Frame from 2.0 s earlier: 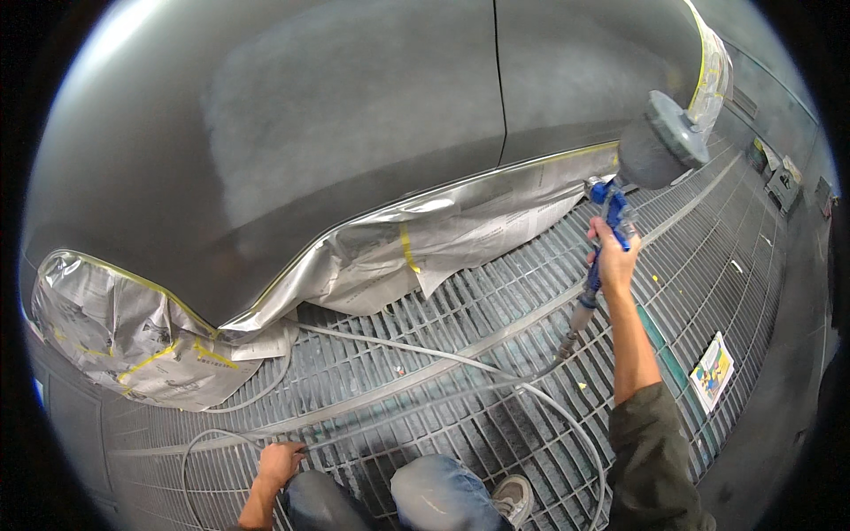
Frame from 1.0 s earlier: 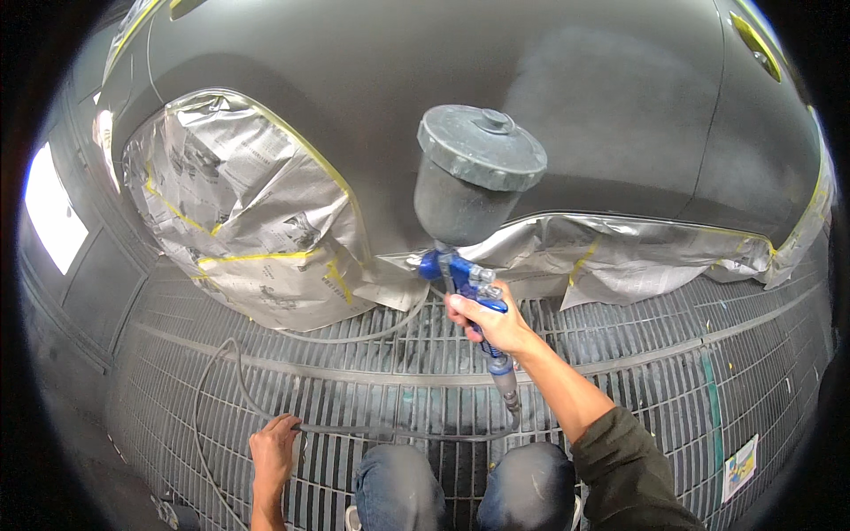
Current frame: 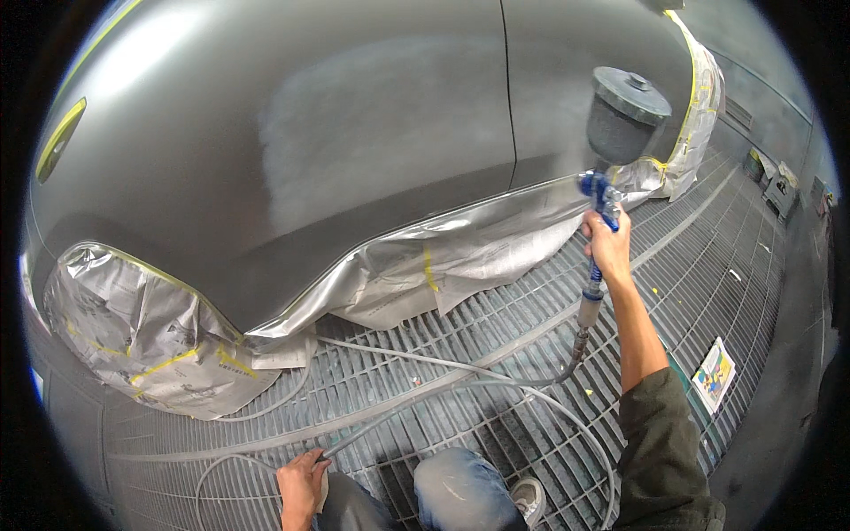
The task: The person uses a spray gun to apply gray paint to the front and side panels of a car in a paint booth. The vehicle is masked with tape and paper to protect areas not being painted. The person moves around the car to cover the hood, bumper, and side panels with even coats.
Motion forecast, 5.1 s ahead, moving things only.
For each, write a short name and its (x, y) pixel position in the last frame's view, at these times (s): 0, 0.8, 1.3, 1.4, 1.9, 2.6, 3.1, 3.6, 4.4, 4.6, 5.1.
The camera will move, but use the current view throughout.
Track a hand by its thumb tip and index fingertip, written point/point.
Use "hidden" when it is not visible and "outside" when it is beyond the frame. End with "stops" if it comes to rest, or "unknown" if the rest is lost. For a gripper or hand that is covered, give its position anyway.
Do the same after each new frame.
blue spray gun with gray cup: (603, 189) (229, 301) (408, 197) (465, 180) (610, 146) (261, 208) (184, 224) (540, 99) (327, 98) (183, 166) (54, 266)
gray air hose: (348, 442) (241, 493) (275, 472) (293, 466) (320, 444) (228, 485) (232, 491) (297, 459) (232, 480) (210, 496) (208, 512)
left hand: (326, 467)/(318, 456) (227, 510)/(216, 499) (259, 491)/(249, 481) (275, 487)/(265, 476) (298, 475)/(293, 462) (216, 503)/(207, 494) (209, 514)/(207, 504) (272, 485)/(268, 469) (215, 506)/(209, 494) (198, 520)/(192, 510) outside/(187, 526)
right hand: (588, 213)/(588, 211) (235, 336)/(250, 330) (403, 238)/(409, 245) (459, 220)/(461, 228) (598, 166)/(601, 155) (256, 257)/(288, 214) (189, 268)/(201, 266) (535, 136)/(537, 148) (321, 151)/(322, 145) (181, 221)/(194, 166) (66, 305)/(61, 280)

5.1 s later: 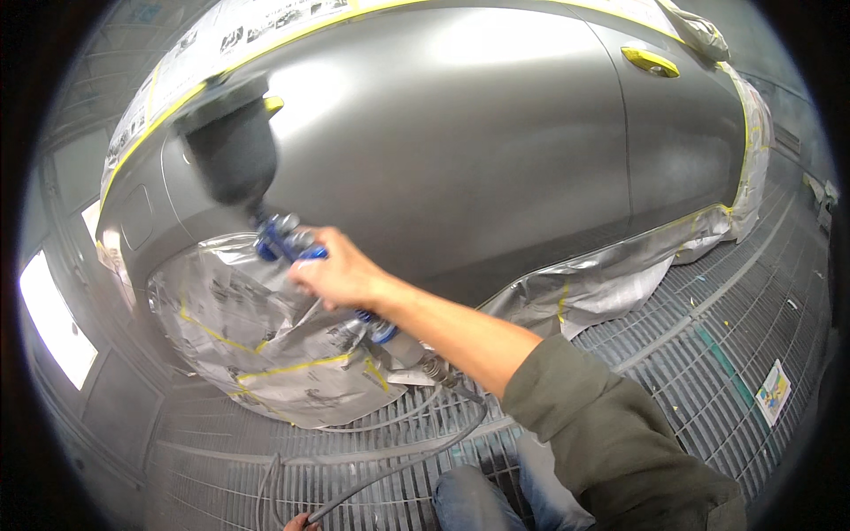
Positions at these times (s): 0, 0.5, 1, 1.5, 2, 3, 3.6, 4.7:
blue spray gun with gray cup: (276, 235) (565, 131) (695, 132) (713, 154) (675, 293) hidden hidden (753, 215)
gray air hose: (335, 503) (407, 464) (483, 436) (435, 436) (421, 444) outside (696, 406) (674, 309)
left hand: (306, 528)/(301, 517) (380, 490)/(374, 481) (464, 462)/(458, 453) (417, 460)/(409, 451) (401, 468)/(390, 460) outside (675, 423)/(659, 426) (679, 314)/(673, 318)
right hand: (293, 273)/(277, 251) (566, 165)/(567, 173) (692, 151)/(688, 151) (705, 164)/(699, 164) (672, 298)/(662, 294) unknown

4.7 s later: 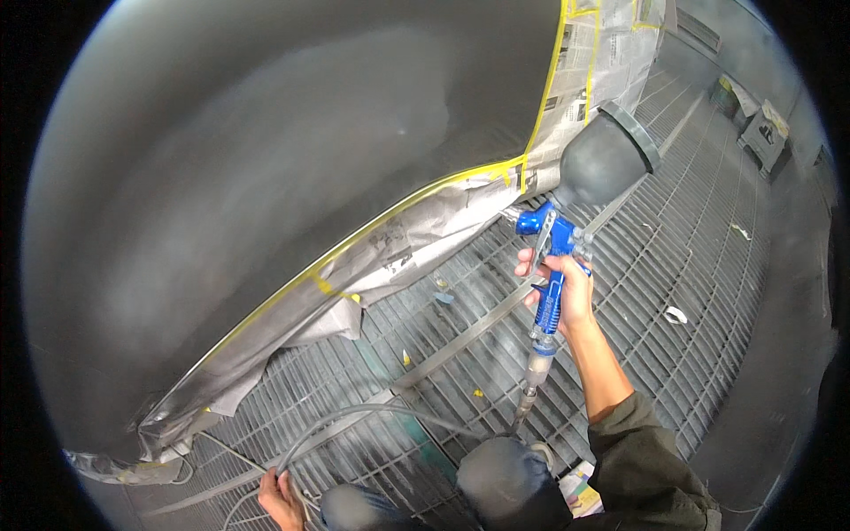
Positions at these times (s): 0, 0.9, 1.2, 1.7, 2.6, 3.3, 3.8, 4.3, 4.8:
blue spray gun with gray cup: (556, 230) (569, 195) (596, 102) (552, 244) (427, 306) (233, 406) (338, 339) (529, 243) (472, 243)
gray air hose: (299, 442) (287, 447) (269, 438) (300, 454) (317, 492) outside (289, 510) (337, 472) (310, 486)
left hand: (278, 474)/(274, 473) (272, 487)/(263, 483) (267, 491)/(262, 488) (283, 485)/(279, 487) (314, 514)/(302, 512) outside outside (327, 505)/(316, 499) (306, 518)/(293, 510)
right hand: (552, 258)/(531, 246) (571, 214)/(548, 211) (602, 127)/(564, 112) (550, 267)/(533, 261) (423, 334)/(419, 330) (249, 430)/(241, 418) (343, 373)/(337, 366) (519, 279)/(507, 273) (472, 291)/(459, 283)

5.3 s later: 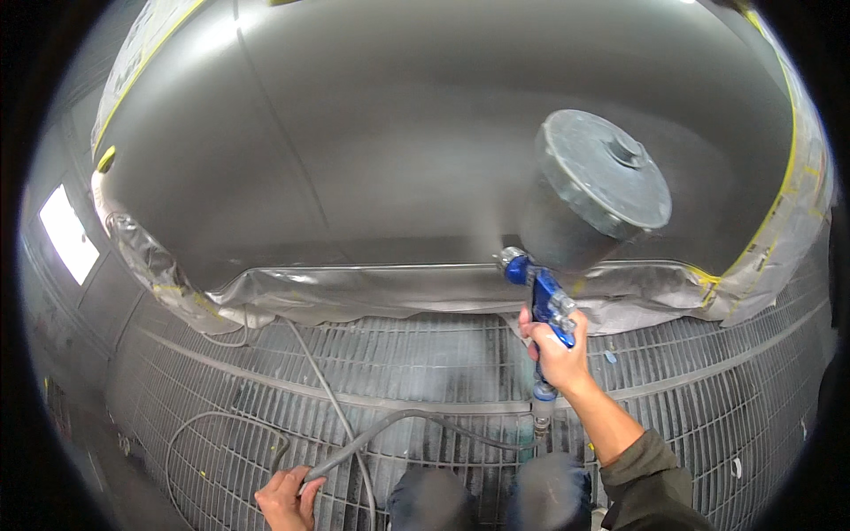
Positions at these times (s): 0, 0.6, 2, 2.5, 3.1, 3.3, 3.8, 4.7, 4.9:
blue spray gun with gray cup: (541, 279) (489, 241) (641, 203) (334, 170) (577, 135) (682, 156) (780, 219) (688, 443) (681, 445)
gray air hose: (335, 459) (323, 449) (345, 448) (242, 453) (306, 439) (349, 441) (474, 439) (459, 455) (457, 454)
left hand: (310, 484)/(305, 474) (290, 478)/(283, 468) (317, 486)/(308, 474) (224, 480)/(221, 470) (274, 476)/(271, 464) (317, 475)/(310, 463) (448, 476)/(432, 463) (442, 464)/(434, 449) (435, 465)/(431, 448)
right hand: (531, 324)/(524, 318) (490, 290)/(482, 282) (636, 257)/(629, 248) (337, 233)/(339, 185) (577, 204)/(563, 200) (678, 213)/(667, 212) (771, 250)/(765, 244) (682, 454)/(673, 435) (674, 460)/(664, 440)

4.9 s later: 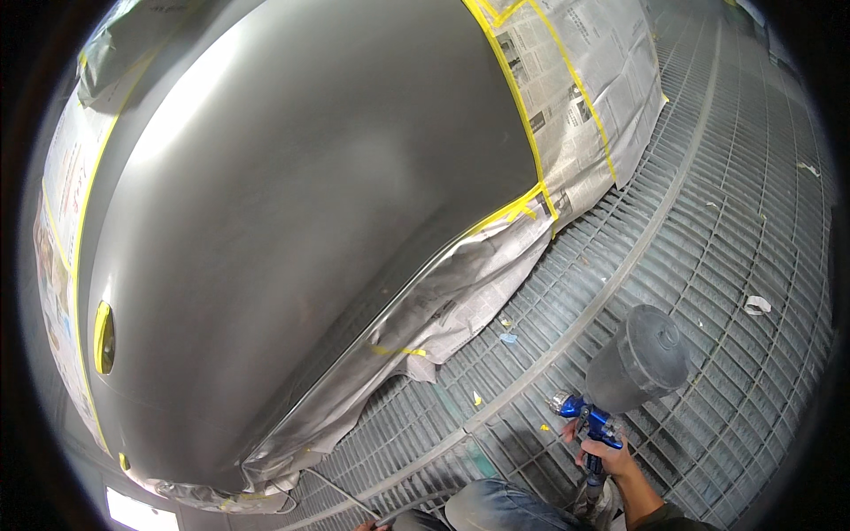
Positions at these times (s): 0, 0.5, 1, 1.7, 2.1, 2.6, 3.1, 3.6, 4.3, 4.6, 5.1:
blue spray gun with gray cup: (596, 416) (618, 395) (621, 389) (464, 402) (333, 448) (367, 478) (419, 449) (536, 457) (651, 431) (553, 412) (201, 444)
gray air hose: (398, 512) (403, 510) (410, 511) outside outside outside outside (377, 521) (399, 504) (391, 508) outside
left hand: (383, 528)/(374, 518) (389, 524)/(378, 520) (400, 523)/(393, 519) outside outside outside outside outside (382, 520)/(375, 516) (385, 518)/(373, 515) outside
right hand: (585, 445)/(573, 418) (604, 425)/(599, 406) (604, 429)/(595, 423) (478, 438)/(472, 411) (349, 481)/(351, 435) (373, 502)/(368, 460) (424, 473)/(417, 438) (523, 488)/(523, 432) (630, 459)/(623, 438) (551, 435)/(545, 424) (212, 481)/(223, 459)

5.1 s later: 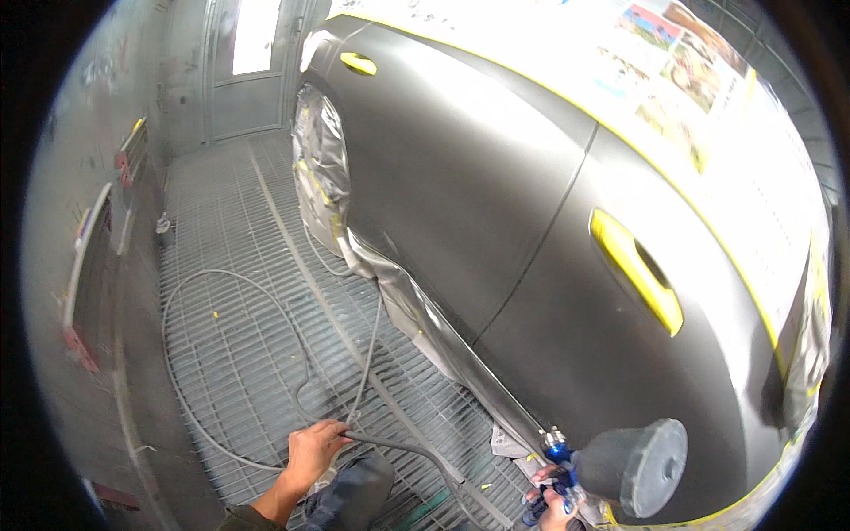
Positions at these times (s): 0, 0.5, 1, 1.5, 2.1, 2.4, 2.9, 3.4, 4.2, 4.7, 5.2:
blue spray gun with gray cup: (568, 470) (647, 528) hidden hidden hidden hidden hidden hidden hidden hidden outside
gray air hose: (372, 439) (349, 464) outside outside hidden hidden hidden hidden hidden hidden outside
left hand: (349, 441)/(344, 430) (288, 436)/(291, 428) outside outside unknown
right hand: (546, 490)/(548, 471) outside unknown

